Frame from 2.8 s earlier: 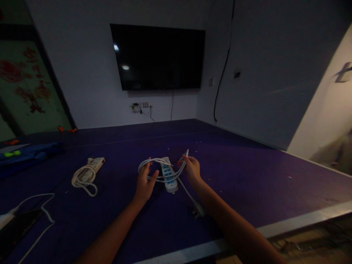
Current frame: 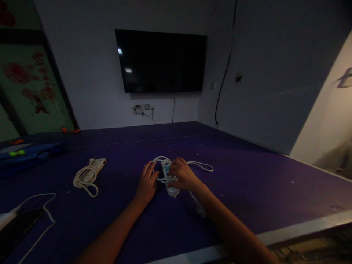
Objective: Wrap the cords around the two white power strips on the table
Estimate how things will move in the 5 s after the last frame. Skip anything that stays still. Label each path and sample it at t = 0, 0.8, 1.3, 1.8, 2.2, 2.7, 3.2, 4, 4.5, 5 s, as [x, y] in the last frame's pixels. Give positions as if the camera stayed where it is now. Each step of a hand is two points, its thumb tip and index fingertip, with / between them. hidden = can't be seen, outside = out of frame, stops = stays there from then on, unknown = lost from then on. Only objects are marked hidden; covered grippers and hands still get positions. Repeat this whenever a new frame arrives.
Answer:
white power strip with blue sockets and cord: [169, 176] [170, 174] [162, 172] [162, 173] [154, 165] [108, 154] [140, 152] [177, 176] [175, 177] [172, 171]
left hand: [152, 179]/[161, 173] [177, 205]/[182, 189] [169, 186]/[164, 187] [164, 185]/[156, 170] [155, 175]/[147, 163] [121, 163]/[104, 160] [145, 169]/[132, 157] [158, 184]/[164, 170] [166, 189]/[166, 169] [169, 188]/[162, 166]
right hand: [166, 185]/[168, 179] [212, 151]/[207, 157] [211, 155]/[226, 152] [191, 172]/[188, 166] [189, 159]/[184, 151] [231, 158]/[234, 153] [229, 159]/[233, 154] [177, 163]/[172, 160] unknown

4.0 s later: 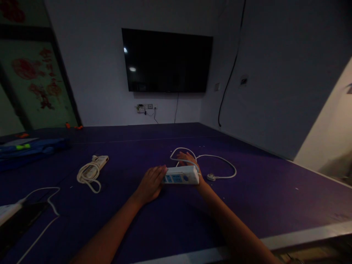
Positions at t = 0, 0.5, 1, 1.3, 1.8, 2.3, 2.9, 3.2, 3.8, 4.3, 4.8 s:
white power strip with blue sockets and cord: [179, 176] [177, 178] [174, 171] [157, 161] [160, 170] [163, 176] [165, 183] [169, 184] [155, 165] [152, 167] [155, 169]
left hand: [160, 183]/[167, 169] [167, 189]/[169, 169] [170, 187]/[165, 166] [157, 173]/[148, 158] [150, 179]/[156, 165] [167, 188]/[161, 170] [170, 193]/[162, 178] [173, 194]/[164, 179] [156, 169]/[151, 171] [154, 167]/[147, 172] [159, 172]/[147, 171]

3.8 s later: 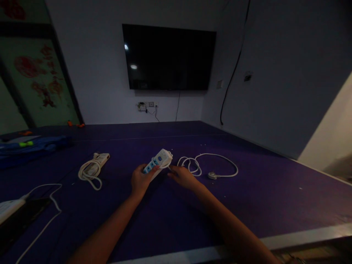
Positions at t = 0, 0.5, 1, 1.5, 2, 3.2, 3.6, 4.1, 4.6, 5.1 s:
white power strip with blue sockets and cord: [155, 163] [153, 165] [155, 167] [158, 166] [155, 164] [153, 165] [152, 164] [147, 162] [138, 157] [144, 158]
left hand: [157, 167]/[151, 169] [155, 165]/[147, 170] [160, 170]/[148, 169] [165, 177]/[149, 166] [161, 173]/[146, 166] [158, 173]/[145, 168] [158, 173]/[144, 168] [153, 168]/[139, 166] [144, 161]/[135, 162] [149, 165]/[140, 162]
right hand: [170, 175]/[166, 171] [166, 178]/[164, 177] [167, 179]/[165, 177] [167, 178]/[165, 176] [175, 167]/[172, 168] [199, 152]/[201, 149] [201, 151]/[202, 139] [183, 162]/[182, 164] [189, 171]/[185, 170] [200, 165]/[203, 159]

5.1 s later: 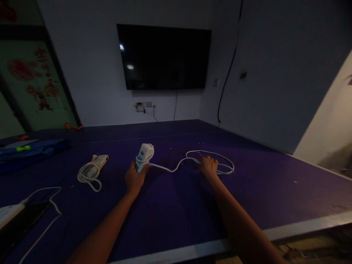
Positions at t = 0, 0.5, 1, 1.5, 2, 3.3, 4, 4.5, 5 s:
white power strip with blue sockets and cord: [143, 158] [149, 161] [151, 163] [153, 164] [166, 182] [154, 161] [155, 162] stops
left hand: [148, 164]/[139, 162] [153, 168]/[143, 163] [157, 172]/[144, 166] [159, 173]/[148, 166] [171, 194]/[163, 177] [160, 168]/[153, 165] [161, 169]/[147, 167] stops
right hand: [198, 163]/[201, 157] [180, 178]/[175, 158] [165, 173]/[163, 174] [166, 174]/[166, 173] [166, 177]/[170, 173] [167, 170]/[167, 175] [165, 174]/[165, 174] [169, 178]/[168, 178] [168, 175]/[167, 177]

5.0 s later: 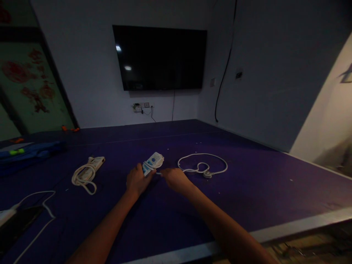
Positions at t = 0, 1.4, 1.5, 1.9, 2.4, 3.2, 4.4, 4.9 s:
white power strip with blue sockets and cord: [150, 165] [155, 172] [154, 170] [143, 164] [158, 176] [171, 192] [169, 183] [164, 178]
left hand: [154, 170]/[142, 170] [163, 179]/[152, 171] [162, 177]/[150, 170] [150, 170]/[139, 168] [162, 186]/[154, 173] [173, 211]/[167, 187] [172, 201]/[163, 165] [168, 194]/[160, 164]
right hand: [164, 177]/[163, 178] [162, 178]/[156, 168] [165, 176]/[157, 165] [166, 175]/[165, 172] [177, 162]/[173, 158] [174, 166]/[169, 161] [172, 167]/[168, 163] unknown

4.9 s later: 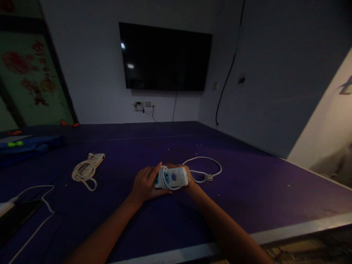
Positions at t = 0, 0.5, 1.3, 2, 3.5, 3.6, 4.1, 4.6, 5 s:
white power strip with blue sockets and cord: [166, 177] [161, 173] [139, 156] [144, 158] [129, 154] [130, 154] [130, 154] [144, 159] [147, 160]
left hand: [170, 194]/[162, 163] [165, 186]/[156, 164] [143, 162]/[132, 156] [149, 166]/[138, 156] [134, 159]/[124, 156] [135, 159]/[124, 156] [135, 159]/[124, 156] [148, 167]/[137, 157] [151, 168]/[140, 157]

